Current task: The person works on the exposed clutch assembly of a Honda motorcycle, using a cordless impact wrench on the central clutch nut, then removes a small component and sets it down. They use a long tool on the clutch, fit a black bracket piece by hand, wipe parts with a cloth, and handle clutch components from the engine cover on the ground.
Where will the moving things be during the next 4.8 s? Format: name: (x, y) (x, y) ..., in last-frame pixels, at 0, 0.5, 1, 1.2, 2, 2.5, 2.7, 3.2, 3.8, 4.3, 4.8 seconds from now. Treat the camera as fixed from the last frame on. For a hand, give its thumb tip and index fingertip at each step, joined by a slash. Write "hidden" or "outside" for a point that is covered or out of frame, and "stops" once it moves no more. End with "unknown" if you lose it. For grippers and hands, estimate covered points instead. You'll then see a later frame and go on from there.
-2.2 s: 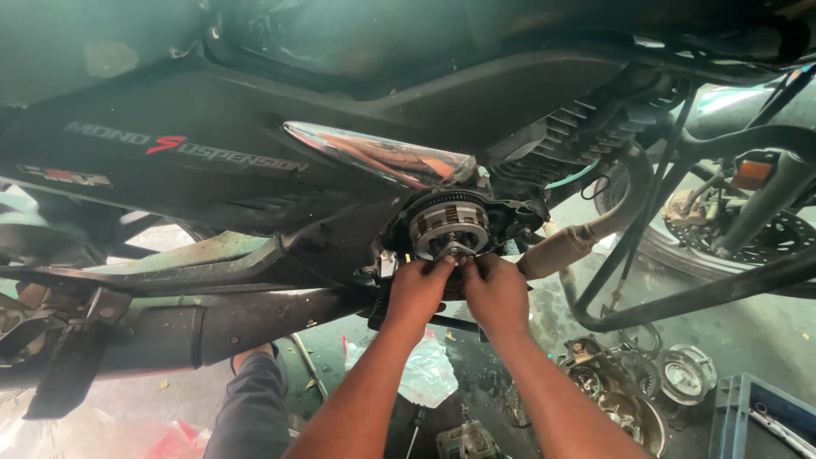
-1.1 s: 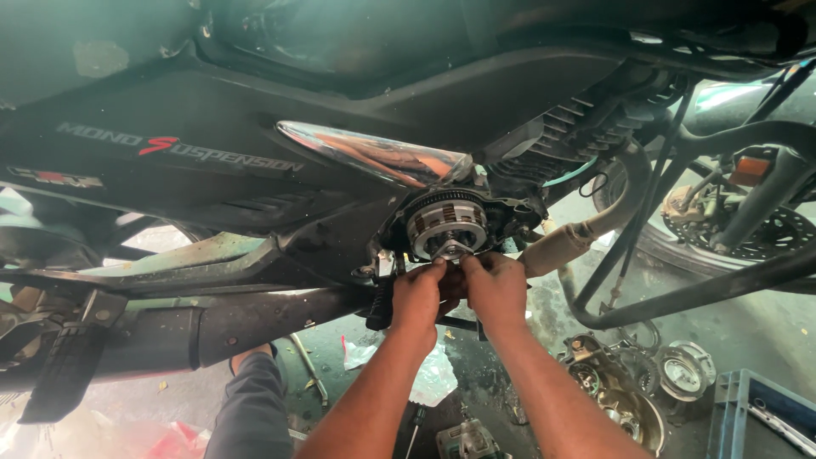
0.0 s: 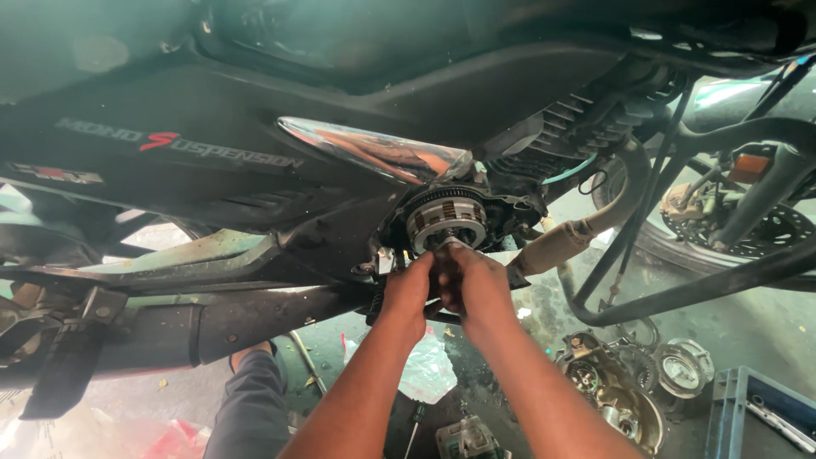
left hand: (429, 254)/(435, 263) (434, 255)/(442, 266) (427, 253)/(438, 265) (427, 253)/(439, 266) (437, 260)/(440, 267) (440, 261)/(442, 270) (440, 261)/(442, 267) (446, 262)/(448, 264) (441, 261)/(447, 266) (433, 258)/(438, 257) (427, 253)/(442, 263)
right hand: (456, 248)/(444, 260) (445, 250)/(453, 238) (442, 251)/(454, 260) (447, 247)/(445, 259) (481, 251)/(478, 263) (471, 257)/(462, 269) (472, 253)/(466, 266) (473, 256)/(458, 270) (474, 255)/(463, 267) (443, 253)/(452, 261) (445, 250)/(453, 260)

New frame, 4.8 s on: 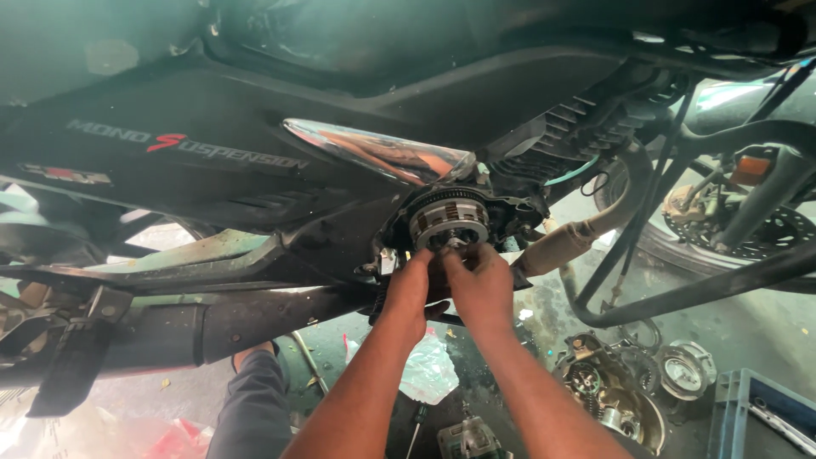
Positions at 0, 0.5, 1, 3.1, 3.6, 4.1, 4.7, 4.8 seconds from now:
teal cordless impact wrench: (471, 440) (471, 440) (471, 440) (471, 440) (486, 432) (494, 449) outside outside
left hand: (429, 253)/(444, 263) (444, 240)/(440, 247) (446, 233)/(452, 236) (438, 457)/(430, 457) (449, 392)/(463, 404) (449, 385)/(441, 396) (429, 323)/(436, 339) (431, 314)/(428, 340)

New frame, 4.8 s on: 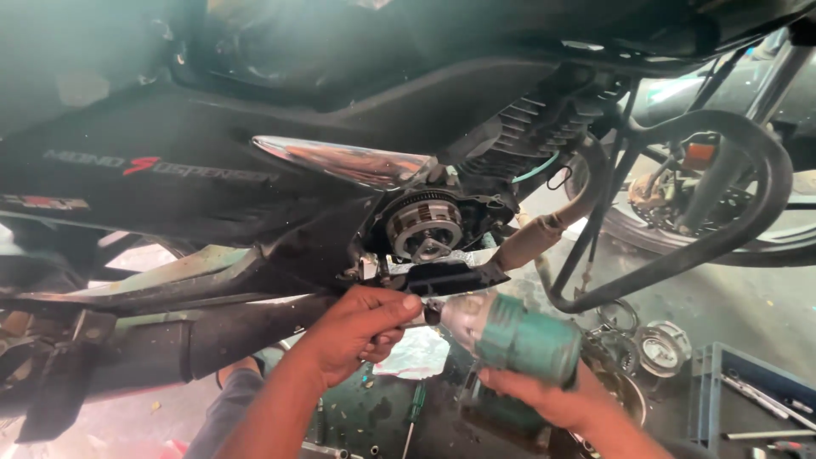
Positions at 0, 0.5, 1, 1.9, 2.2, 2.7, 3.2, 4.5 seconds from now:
teal cordless impact wrench: (516, 338) (562, 323) (521, 349) (494, 329) (488, 334) (481, 333) (483, 337) (488, 352)
long steel socket: (413, 315) (437, 308) (428, 280) (441, 263) (436, 261) (435, 259) (440, 264) (445, 273)
left hand: (411, 299)/(410, 324) (445, 279)/(454, 302) (430, 253)/(439, 269) (410, 247)/(439, 252) (415, 247)/(439, 256) (414, 254)/(439, 261) (432, 251)/(452, 257) (429, 261)/(453, 259)
right hand: (488, 377)/(488, 356) (509, 387)/(500, 354) (490, 364)/(483, 339) (460, 361)/(476, 334) (460, 361)/(468, 321) (459, 359)/(468, 325) (460, 363)/(464, 328) (445, 420)/(455, 402)

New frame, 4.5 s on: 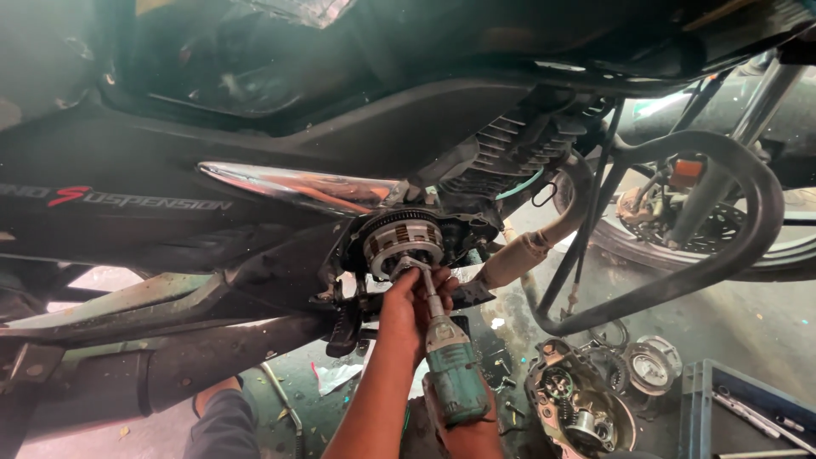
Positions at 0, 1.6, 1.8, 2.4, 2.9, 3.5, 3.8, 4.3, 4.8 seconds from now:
teal cordless impact wrench: (454, 371) (432, 377) (433, 377) (432, 376) (433, 370) (430, 365) (442, 368) (446, 357) (445, 355)
long steel socket: (428, 282) (403, 290) (404, 288) (408, 288) (408, 283) (406, 279) (422, 281) (418, 268) (419, 264)
left hand: (412, 270)/(437, 268) (389, 270)/(410, 271) (393, 270)/(409, 271) (398, 278)/(420, 279) (398, 275)/(419, 280) (397, 273)/(418, 279) (411, 271)/(432, 279) (407, 261)/(429, 265) (409, 258)/(430, 263)

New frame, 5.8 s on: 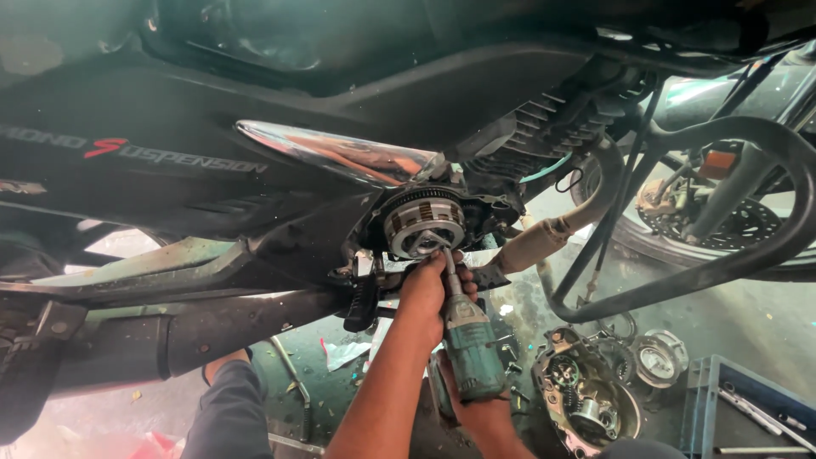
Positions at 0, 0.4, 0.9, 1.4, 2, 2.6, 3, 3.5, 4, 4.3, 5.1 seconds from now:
teal cordless impact wrench: (473, 349) (472, 350) (473, 349) (453, 355) (435, 354) (435, 352) (436, 353) (445, 349) (450, 342) stops
long steel socket: (450, 263) (450, 263) (449, 263) (428, 270) (417, 267) (417, 266) (418, 265) (428, 259) (429, 249) stops
left hand: (439, 254)/(459, 261) (439, 254)/(460, 260) (439, 253)/(460, 261) (421, 261)/(439, 268) (407, 257)/(428, 265) (407, 257)/(429, 266) (406, 256)/(429, 265) (419, 249)/(440, 261) (419, 241)/(442, 247) stops
right hand: (442, 367)/(447, 353) (442, 364)/(447, 351) (442, 364)/(449, 349) (425, 369)/(435, 358) (417, 367)/(424, 342) (415, 362)/(427, 337) (417, 362)/(430, 329) (425, 359)/(436, 330) (424, 356)/(434, 338) (443, 346)/(441, 334) (425, 353)/(435, 335)

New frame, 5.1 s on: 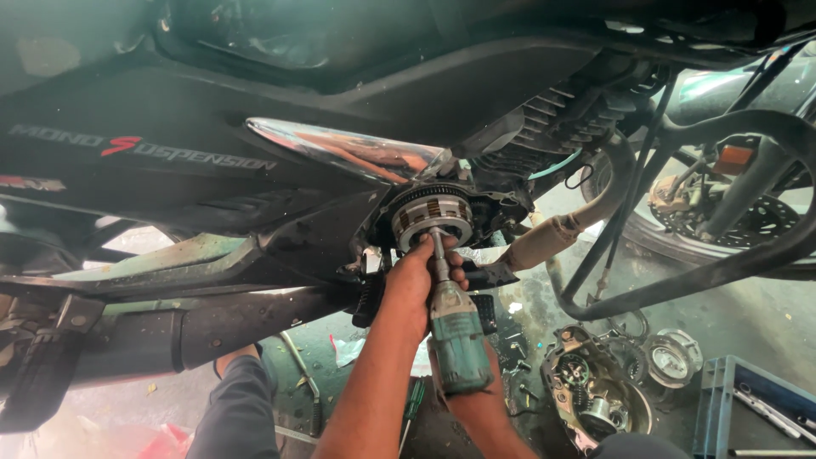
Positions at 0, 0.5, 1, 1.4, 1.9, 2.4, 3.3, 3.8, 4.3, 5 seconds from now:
teal cordless impact wrench: (459, 339) (480, 346) (480, 345) (479, 344) (463, 350) (450, 348) (461, 337) (460, 335) (461, 334) (474, 347)
long steel socket: (439, 245) (459, 258) (458, 258) (458, 257) (438, 266) (430, 261) (440, 242) (440, 243) (440, 242) (454, 261)
left hand: (428, 236)/(452, 243) (448, 249)/(469, 258) (448, 248)/(469, 257) (447, 248)/(468, 256) (430, 256)/(450, 265) (421, 253)/(440, 260) (429, 237)/(453, 245) (429, 234)/(451, 242) (429, 233)/(451, 241) (444, 252)/(465, 262)
right hand: (433, 349)/(443, 332) (447, 358)/(460, 344) (445, 354)/(463, 310) (446, 354)/(464, 312) (434, 369)/(443, 356) (430, 359)/(438, 343) (437, 351)/(446, 329) (433, 347)/(443, 338) (434, 347)/(442, 337) (441, 364)/(452, 353)

